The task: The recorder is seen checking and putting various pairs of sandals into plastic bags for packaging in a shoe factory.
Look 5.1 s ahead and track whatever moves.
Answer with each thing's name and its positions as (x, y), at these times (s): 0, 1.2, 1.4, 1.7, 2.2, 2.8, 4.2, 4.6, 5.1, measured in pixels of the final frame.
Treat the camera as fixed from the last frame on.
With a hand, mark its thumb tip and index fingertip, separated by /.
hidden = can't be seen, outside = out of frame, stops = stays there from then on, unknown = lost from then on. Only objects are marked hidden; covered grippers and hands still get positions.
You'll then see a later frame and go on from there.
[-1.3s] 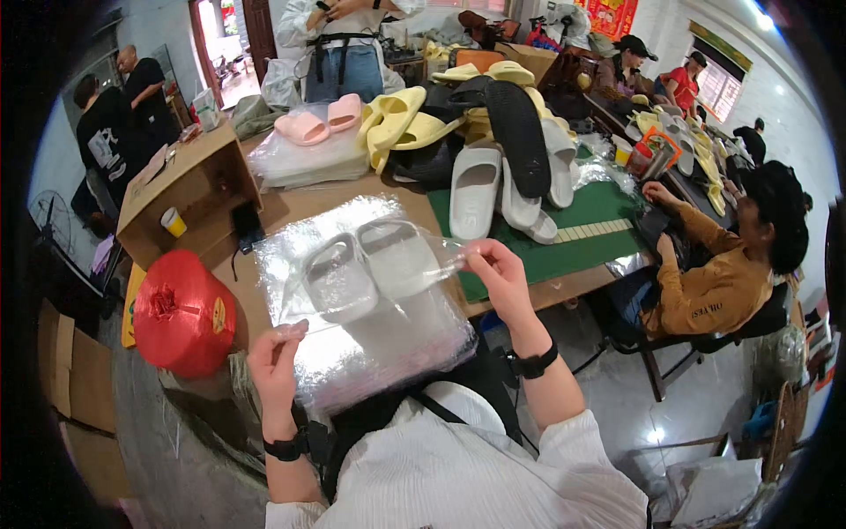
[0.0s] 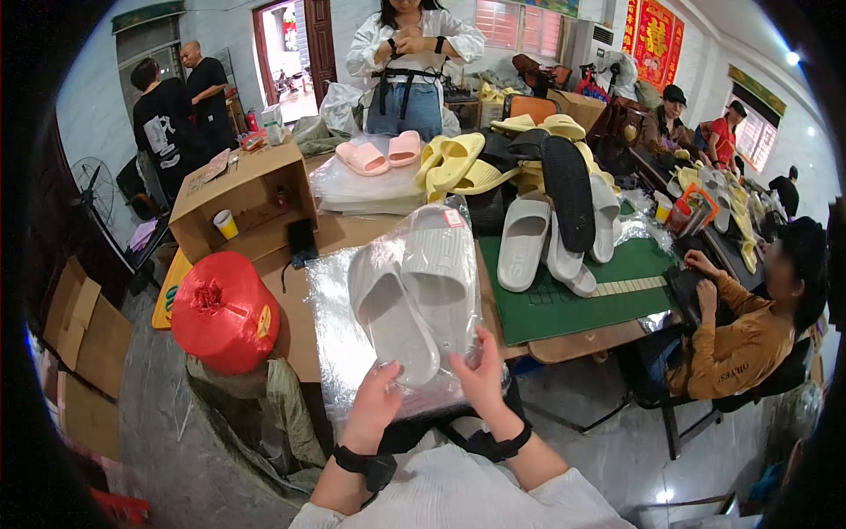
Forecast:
pair of grey sandals in a clear plastic bag: (416, 298) (275, 428) (250, 428) (253, 435) hidden hidden hidden hidden hidden
left hand: (394, 368)/(395, 358) (259, 443)/(265, 437) (250, 436)/(250, 427) (261, 429)/(267, 433) (264, 391)/(243, 376) (457, 378)/(453, 353) (459, 389)/(456, 373) (434, 387)/(431, 366) (405, 373)/(389, 345)
right hand: (448, 358)/(469, 329) (449, 366)/(452, 347) (460, 365)/(461, 347) (462, 364)/(464, 347) (445, 369)/(450, 350) (451, 397)/(462, 336) (429, 406)/(440, 355) (450, 405)/(452, 358) (549, 272)/(564, 262)

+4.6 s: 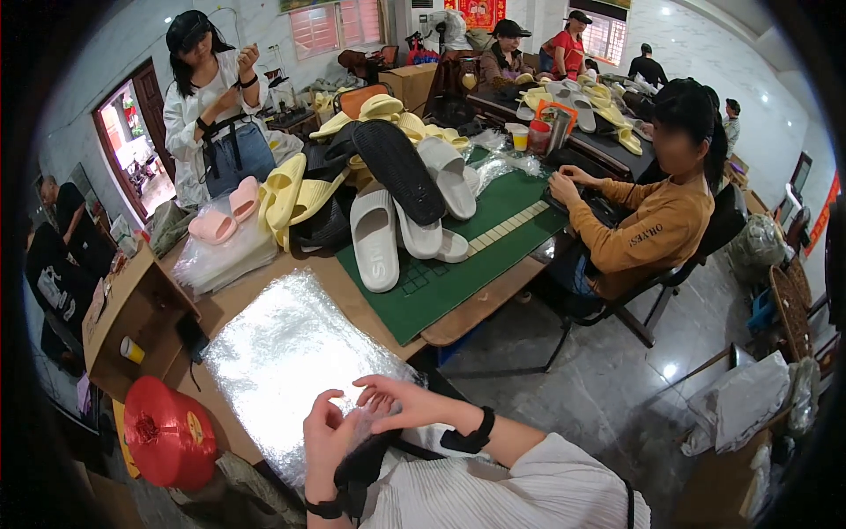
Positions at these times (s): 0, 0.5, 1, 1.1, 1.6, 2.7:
black slide sandal: (399, 171) (399, 171) (394, 169) (378, 161) (278, 200) (265, 383)
black slide sandal: (338, 149) (338, 149) (338, 149) (338, 149) (316, 248) (321, 332)
left hand: (356, 417)/(343, 399) (332, 413)/(305, 394) (335, 413)/(308, 395) (335, 414)/(308, 395) (335, 409)/(305, 391) (342, 411)/(315, 392)
right hand: (375, 429)/(355, 385) (413, 255)/(425, 237) (411, 216)/(418, 206) (403, 201)/(409, 195) (341, 264)/(336, 230) (276, 365)/(292, 344)

